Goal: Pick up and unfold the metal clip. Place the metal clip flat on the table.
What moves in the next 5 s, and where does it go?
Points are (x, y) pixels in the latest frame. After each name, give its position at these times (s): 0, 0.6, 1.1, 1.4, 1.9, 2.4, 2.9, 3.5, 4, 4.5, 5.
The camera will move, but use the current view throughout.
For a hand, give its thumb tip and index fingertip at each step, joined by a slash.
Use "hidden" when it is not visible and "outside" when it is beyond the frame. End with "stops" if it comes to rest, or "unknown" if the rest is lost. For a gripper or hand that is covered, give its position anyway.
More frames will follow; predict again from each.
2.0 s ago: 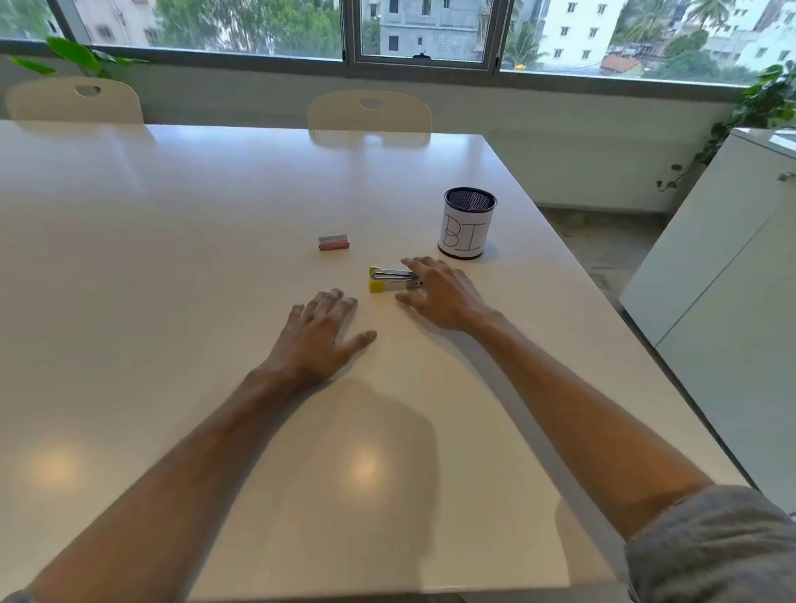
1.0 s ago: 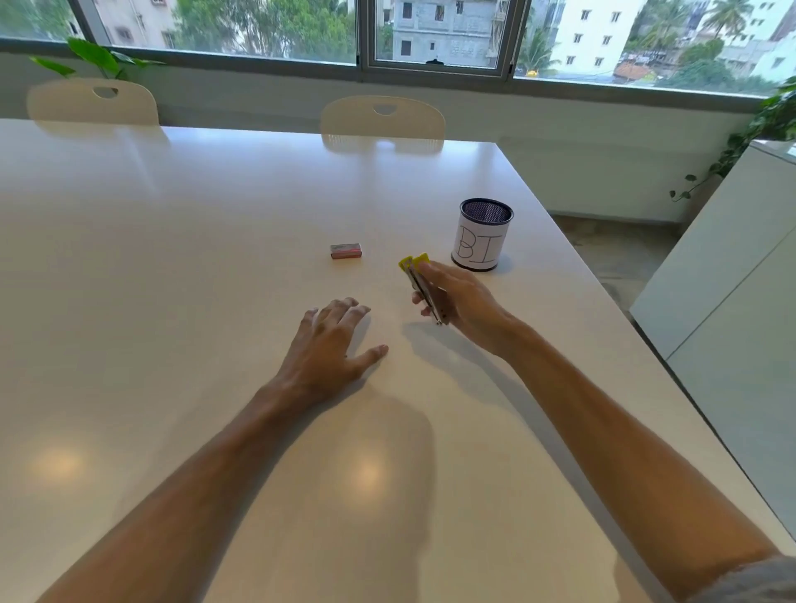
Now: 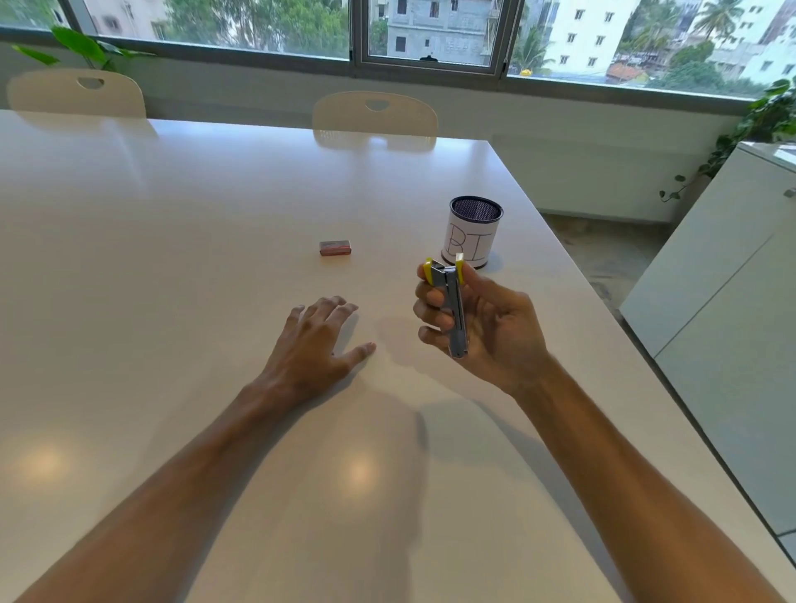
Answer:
small metal stapler with yellow tips: (451, 306) (433, 308) (422, 327) (415, 324) (400, 323) (411, 322) (394, 329) (391, 347) stops
left hand: (372, 342)/(355, 305) (381, 326)/(371, 301) (395, 308)/(398, 292) (391, 303)/(392, 290) (392, 314)/(396, 293) (391, 312)/(388, 292) (346, 318)/(346, 296) (336, 351)/(334, 337) (360, 359)/(351, 336) (418, 351)/(421, 347) (420, 349)/(420, 341)
right hand: (455, 268)/(410, 279) (438, 274)/(394, 288) (423, 279)/(399, 307) (411, 288)/(395, 299) (396, 319)/(402, 299) (426, 302)/(427, 289) (447, 323)/(445, 310) (451, 351)/(444, 345) (449, 354)/(444, 343) (449, 354)/(441, 346) (429, 358)/(422, 338)

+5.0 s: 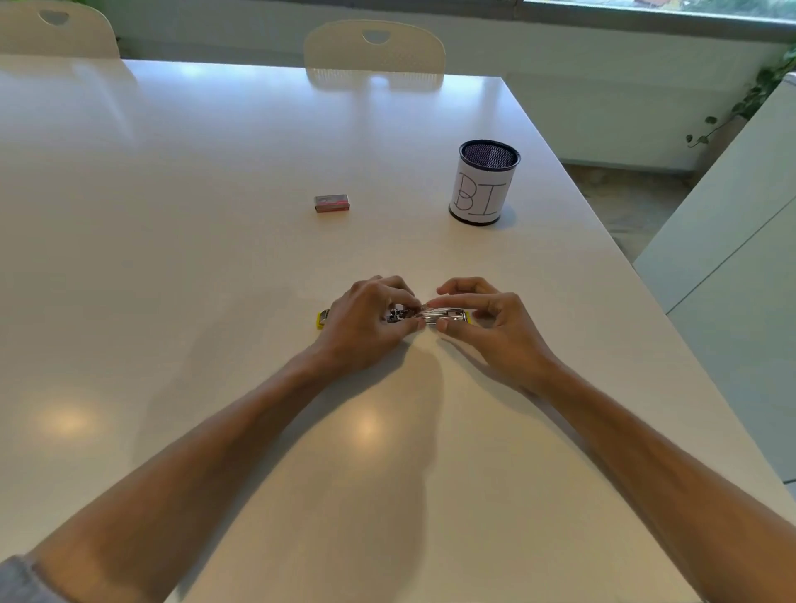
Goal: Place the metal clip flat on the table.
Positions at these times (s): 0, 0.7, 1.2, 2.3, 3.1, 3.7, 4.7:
small metal stapler with yellow tips: (393, 317) (399, 319) (395, 321) (395, 329) (401, 333) (401, 331) (387, 317)
thin strip of silver staples: hidden hidden hidden hidden (419, 337) (418, 291) (491, 152)
left hand: (425, 315)/(425, 306) (428, 321)/(424, 314) (426, 323)/(422, 318) (423, 339)/(424, 285) (423, 344)/(418, 291) (422, 341)/(421, 292) (412, 322)/(411, 286)
right hand: (435, 325)/(427, 303) (425, 334)/(408, 301) (480, 323)/(456, 321) (427, 333)/(407, 323) (418, 338)/(405, 331) (426, 294)/(422, 294) (500, 138)/(496, 138)

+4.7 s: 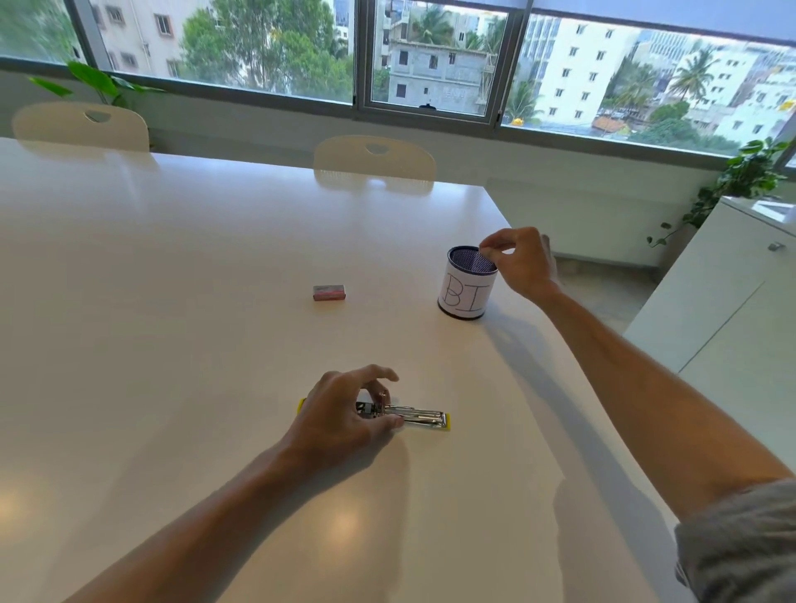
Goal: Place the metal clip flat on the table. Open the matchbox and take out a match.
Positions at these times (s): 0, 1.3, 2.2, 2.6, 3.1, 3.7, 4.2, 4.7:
small red and grey staple box: (328, 293) (328, 293) (351, 316) (367, 351) (383, 372) (382, 373) (388, 380) (390, 387)
left hand: (402, 419)/(402, 382) (386, 404)/(393, 371) (303, 327)/(302, 303) (341, 354)/(374, 337) (365, 375)/(386, 356) (366, 378)/(382, 359) (373, 382)/(389, 364) (377, 391)/(393, 370)
right hand: (483, 249)/(480, 248) (337, 301)/(342, 276) (361, 326)/(359, 302) (378, 364)/(378, 334) (393, 386)/(395, 351) (424, 367)/(410, 367) (419, 372)/(414, 369) (415, 390)/(411, 386)

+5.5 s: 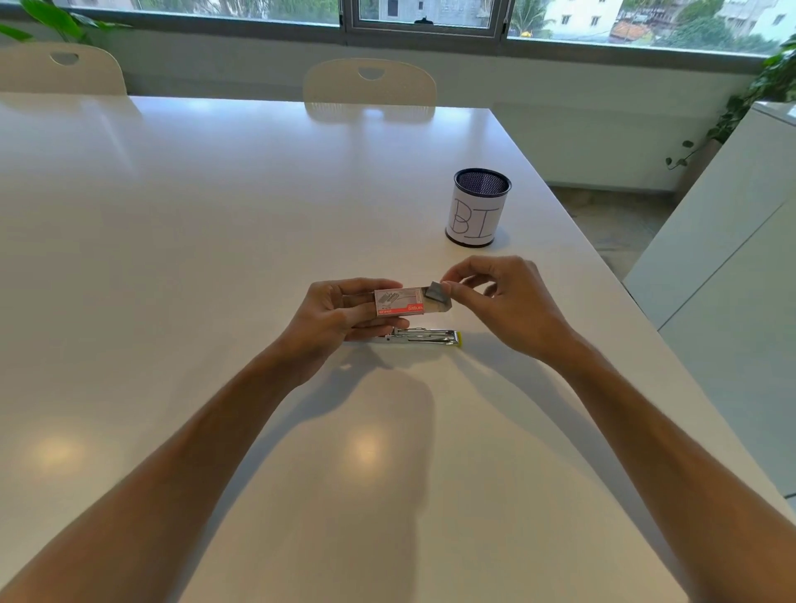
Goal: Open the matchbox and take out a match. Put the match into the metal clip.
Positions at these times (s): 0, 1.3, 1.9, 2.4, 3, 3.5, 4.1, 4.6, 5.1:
small red and grey staple box: (400, 301) (402, 306) (399, 298) (404, 300) (401, 296) (406, 296) (405, 294) (362, 263) (336, 249)
short strip of silver staples: (438, 293) (439, 296) (453, 288) hidden hidden hidden hidden (446, 276) (451, 272)
left hand: (387, 304)/(402, 285) (388, 309)/(404, 290) (382, 304)/(401, 284) (383, 314)/(405, 288) (401, 321)/(405, 284) (407, 319)/(407, 281) (403, 318)/(403, 280) (362, 284)/(361, 257) (331, 259)/(329, 244)
right hand: (445, 282)/(441, 285) (453, 288)/(442, 288) (465, 286)/(453, 285) (442, 296)/(432, 299) (443, 293)/(436, 295) (443, 289)/(431, 295) (441, 287)/(436, 291) (451, 284)/(449, 268) (455, 277)/(457, 264)

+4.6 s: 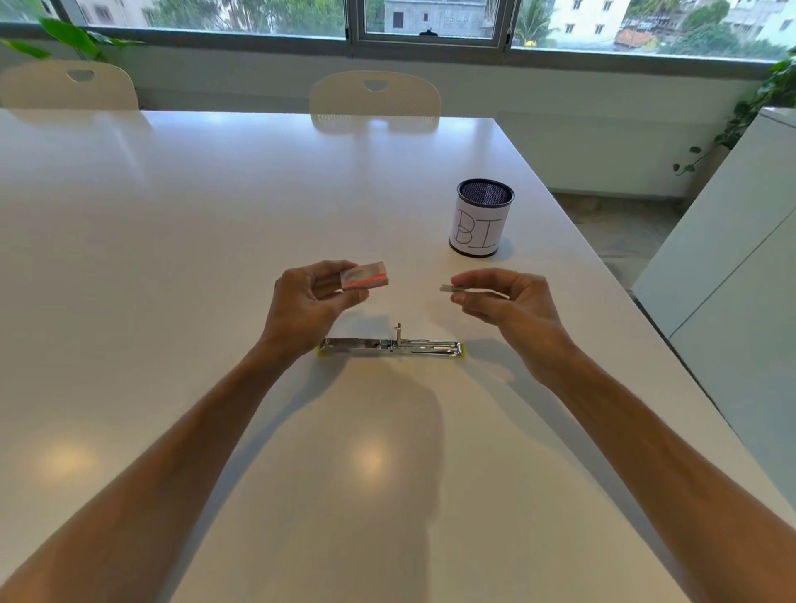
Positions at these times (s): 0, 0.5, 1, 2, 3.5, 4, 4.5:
small red and grey staple box: (364, 276) (340, 262) (343, 252) stops
short strip of silver staples: (449, 288) (454, 285) (449, 293) (413, 343) hidden hidden hidden
left hand: (365, 296)/(364, 270) (335, 271)/(333, 256) (339, 256)/(334, 238) (402, 351)/(396, 330) (413, 353)/(417, 349) stops
right hand: (454, 297)/(452, 281) (458, 289)/(459, 277) (454, 300)/(454, 288) (416, 347)/(418, 339) (414, 348)/(412, 349) (417, 351)/(413, 348) (414, 355)/(420, 353)

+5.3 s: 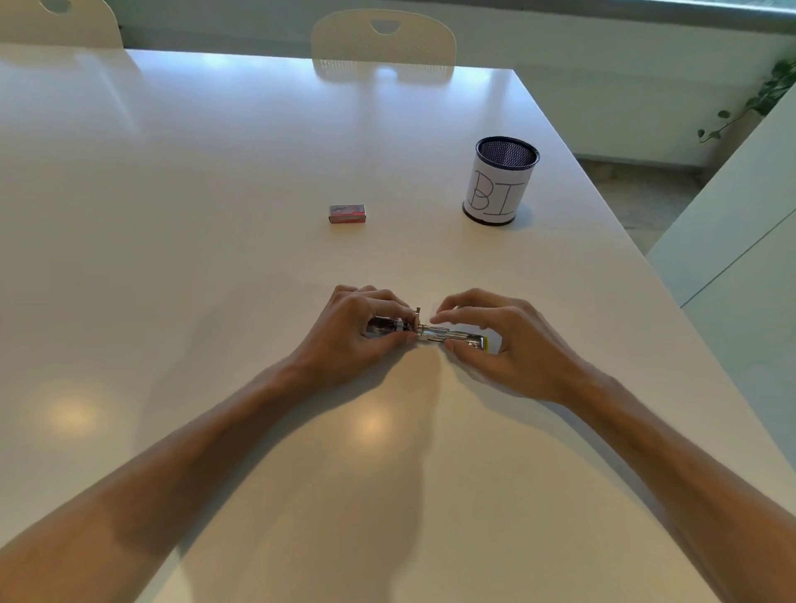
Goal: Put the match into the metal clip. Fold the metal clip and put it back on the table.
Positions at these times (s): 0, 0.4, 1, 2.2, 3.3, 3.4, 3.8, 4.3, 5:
small metal stapler with yellow tips: (413, 332) (412, 333) (413, 333) (414, 328) (414, 307) (414, 305) (437, 320) (440, 319) (425, 261)
left hand: (426, 331)/(428, 327) (424, 331)/(425, 328) (422, 330)/(424, 313) (385, 333)/(390, 320) (442, 322)/(423, 292) (439, 323)/(427, 292) (451, 346)/(456, 322) (449, 338)/(463, 323) (377, 309)/(355, 266)
right hand: (445, 338)/(430, 324) (466, 338)/(452, 336) (476, 343)/(466, 318) (470, 346)/(468, 333) (426, 323)/(434, 307) (430, 324)/(433, 290) (427, 325)/(422, 288) (428, 315)/(426, 289) (420, 270)/(417, 246)

